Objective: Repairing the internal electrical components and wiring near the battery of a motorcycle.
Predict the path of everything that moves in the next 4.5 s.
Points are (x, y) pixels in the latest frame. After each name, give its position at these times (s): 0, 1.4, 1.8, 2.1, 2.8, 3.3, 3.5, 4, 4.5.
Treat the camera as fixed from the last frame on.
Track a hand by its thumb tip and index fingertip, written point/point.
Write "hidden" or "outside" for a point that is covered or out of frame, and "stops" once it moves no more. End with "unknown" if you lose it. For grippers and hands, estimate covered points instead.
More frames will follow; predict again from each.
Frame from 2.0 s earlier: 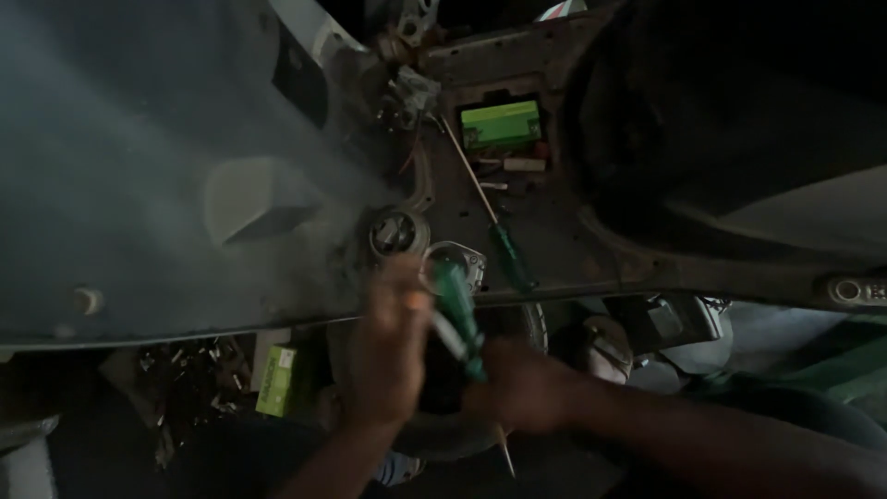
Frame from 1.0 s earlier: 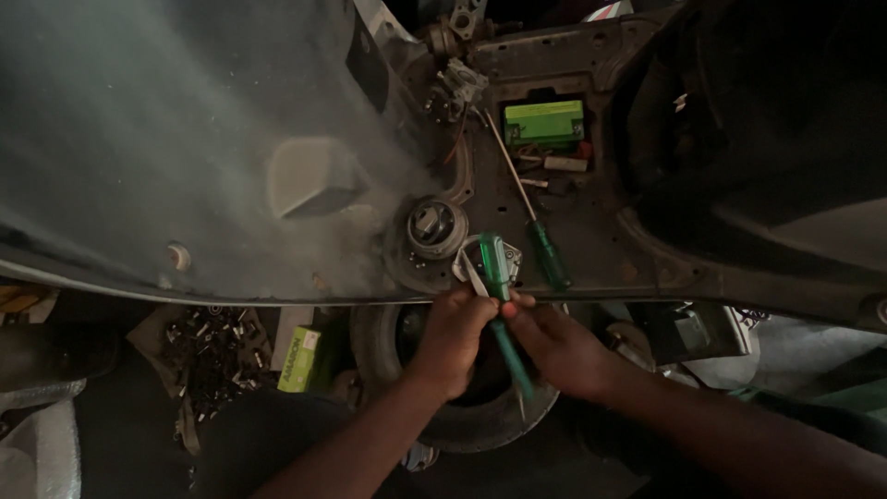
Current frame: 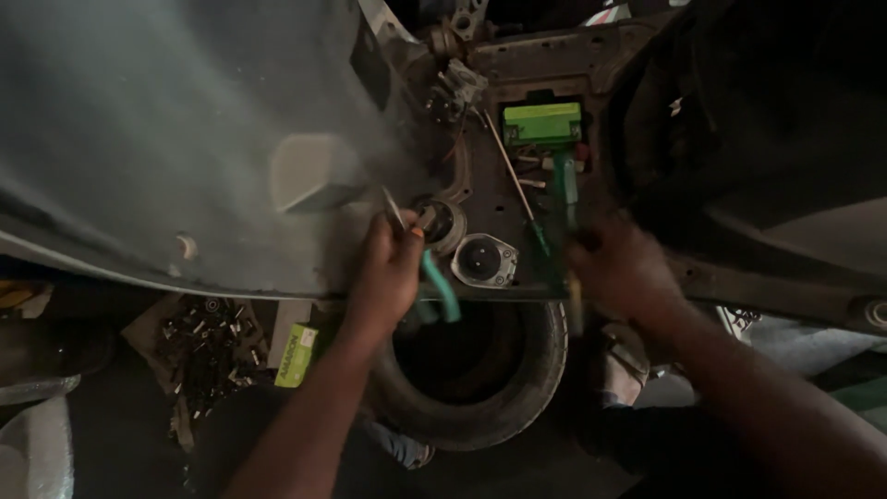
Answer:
green-handled needle-nose pliers: (424, 259) (447, 273) (521, 293) (496, 294) (491, 286) (497, 281) (498, 283) (500, 278) (501, 295)
short green-handled screwdriver: (570, 215) (528, 243) (543, 224) stops
small clear plastic parts packet: hidden hidden (543, 278) (536, 275) (540, 276) (540, 274) (544, 255) (536, 265) (543, 294)
left hand: (419, 230)/(416, 218) (471, 227)/(465, 228) (557, 289)/(542, 276) (528, 283)/(532, 283) (524, 278)/(527, 274) (531, 279)/(533, 266) (534, 281)/(521, 261) (528, 283)/(524, 242) (532, 294)/(522, 281)
right hand: (567, 253)/(568, 242) (525, 224)/(536, 221) (622, 210)/(536, 229) (557, 287)/(542, 278) (559, 288)/(544, 287) (552, 291)/(551, 280) (558, 276)/(556, 277) (542, 282)/(544, 252) (543, 294)/(547, 284)

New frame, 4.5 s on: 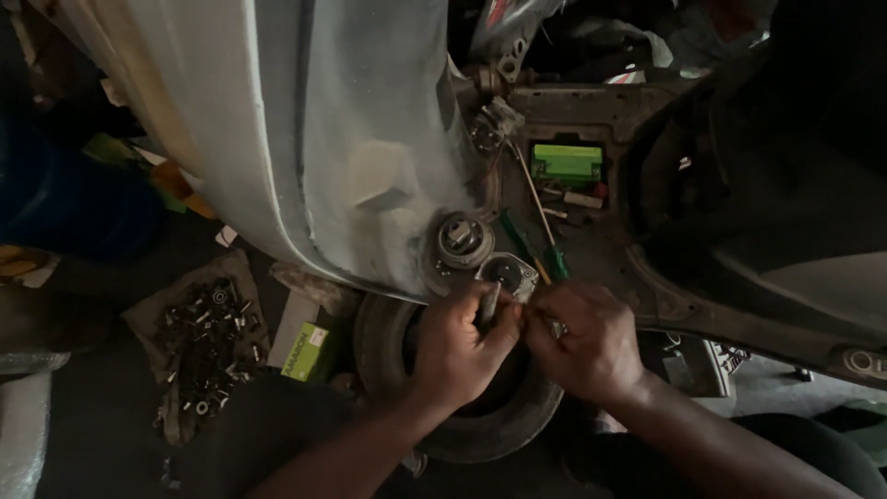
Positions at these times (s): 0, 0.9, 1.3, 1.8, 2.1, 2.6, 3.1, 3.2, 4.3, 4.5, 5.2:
green-handled needle-nose pliers: (488, 310) (495, 308) (502, 311) (517, 331) (492, 328) (486, 339) (480, 339) (474, 336) (509, 323) (506, 319) (494, 343)
small clear plastic parts packet: (529, 313) (529, 308) (535, 313) (539, 331) (526, 325) (523, 322) (518, 323) (515, 309) (531, 324) (535, 332) (536, 334)
left hand: (519, 313)/(510, 299) (520, 319)/(509, 314) (527, 313)/(515, 301) (526, 340)/(515, 331) (513, 333)/(504, 340) (508, 311)/(508, 312) (502, 309)/(510, 298) (497, 302)/(504, 293) (533, 331)/(545, 285) (534, 325)/(545, 283) (534, 314)/(549, 275)
right hand: (529, 314)/(534, 304) (545, 310)/(540, 306) (540, 308)/(542, 294) (537, 344)/(537, 313) (527, 345)/(536, 328) (542, 322)/(541, 313) (543, 328)/(542, 313) (547, 321)/(544, 310) (540, 327)/(537, 302) (541, 327)/(539, 301) (547, 334)/(527, 309)

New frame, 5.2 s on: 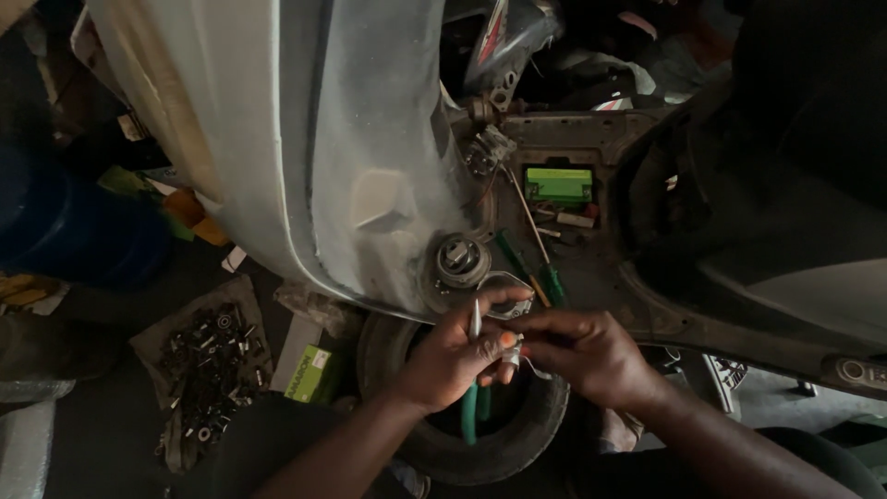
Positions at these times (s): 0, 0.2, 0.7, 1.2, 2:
green-handled needle-nose pliers: (473, 365) (469, 363) (489, 335) (493, 340) (503, 347)
left hand: (509, 334)/(524, 295) (505, 331)/(521, 292) (512, 348)/(531, 302) (514, 352)/(537, 306) (519, 363)/(527, 305)
right hand: (524, 353)/(503, 330) (528, 342)/(512, 326) (535, 349)/(513, 333) (528, 336)/(513, 333) (536, 333)/(520, 333)

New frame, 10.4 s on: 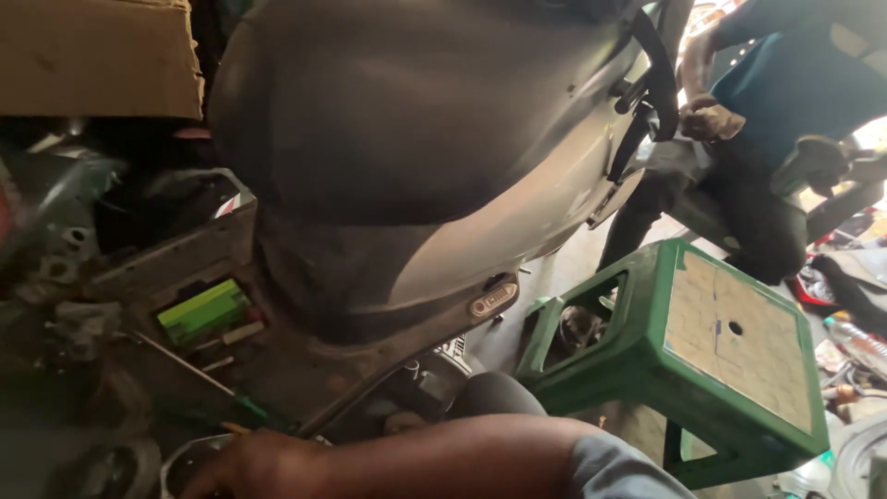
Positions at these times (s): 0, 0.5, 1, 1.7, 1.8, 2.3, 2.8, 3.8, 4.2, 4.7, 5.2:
right hand: outside outside (215, 493)/(207, 471) outside/(201, 497) outside (238, 406)/(238, 394) (299, 374)/(306, 359) (208, 493)/outside outside outside outside

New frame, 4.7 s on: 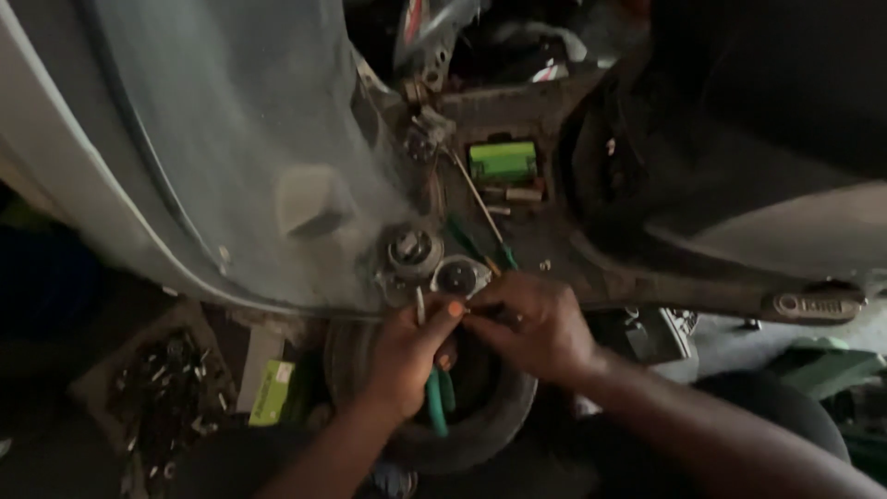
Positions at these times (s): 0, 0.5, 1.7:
left hand: (452, 300)/(458, 309) (454, 307)/(461, 327) (448, 307)/(457, 332)

